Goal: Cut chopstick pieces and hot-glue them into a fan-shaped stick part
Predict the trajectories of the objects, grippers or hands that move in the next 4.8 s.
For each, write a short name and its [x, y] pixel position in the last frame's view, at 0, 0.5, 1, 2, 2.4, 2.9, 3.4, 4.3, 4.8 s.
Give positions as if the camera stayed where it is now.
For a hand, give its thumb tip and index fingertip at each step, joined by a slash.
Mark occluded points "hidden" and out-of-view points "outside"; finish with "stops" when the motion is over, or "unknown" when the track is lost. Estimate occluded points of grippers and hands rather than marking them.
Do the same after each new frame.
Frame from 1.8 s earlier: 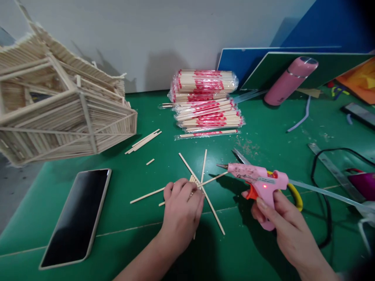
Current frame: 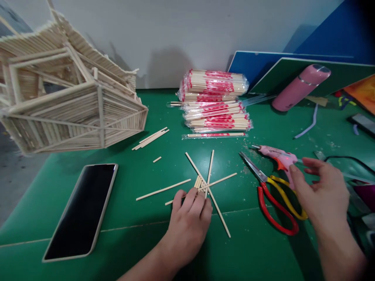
scissors with red and yellow handles: [264, 180] [264, 180] [265, 179] [253, 218] [254, 210] [251, 208] [251, 207] [259, 217] [265, 182]
short chopstick piece: hidden hidden [207, 194] [206, 199] [206, 200] [206, 200] [206, 200] [209, 202] hidden
left hand: [207, 209]/[211, 201] [198, 202]/[201, 199] [217, 224]/[217, 218] [212, 224]/[213, 218] [211, 224]/[212, 217] [211, 225]/[211, 217] [210, 226]/[213, 218] [212, 200]/[209, 211] [209, 203]/[214, 204]
right hand: [289, 168]/[301, 162] [223, 205]/[225, 211] [275, 194]/[279, 183] [272, 241]/[266, 211] [273, 232]/[267, 204] [271, 228]/[265, 202] [272, 225]/[266, 201] [276, 236]/[272, 208] [270, 202]/[277, 186]

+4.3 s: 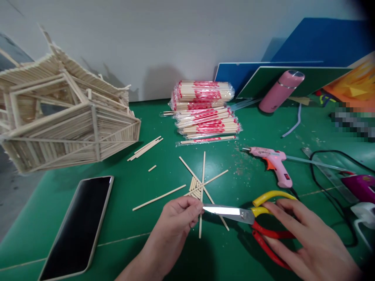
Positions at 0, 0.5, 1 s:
scissors with red and yellow handles: [251, 217] [257, 182] [251, 173]
left hand: [204, 204]/[203, 214] [203, 207]/[208, 207] [202, 214]/[208, 207]
right hand: [270, 235]/[263, 207] [263, 201]/[269, 186] [222, 215]/[215, 216]

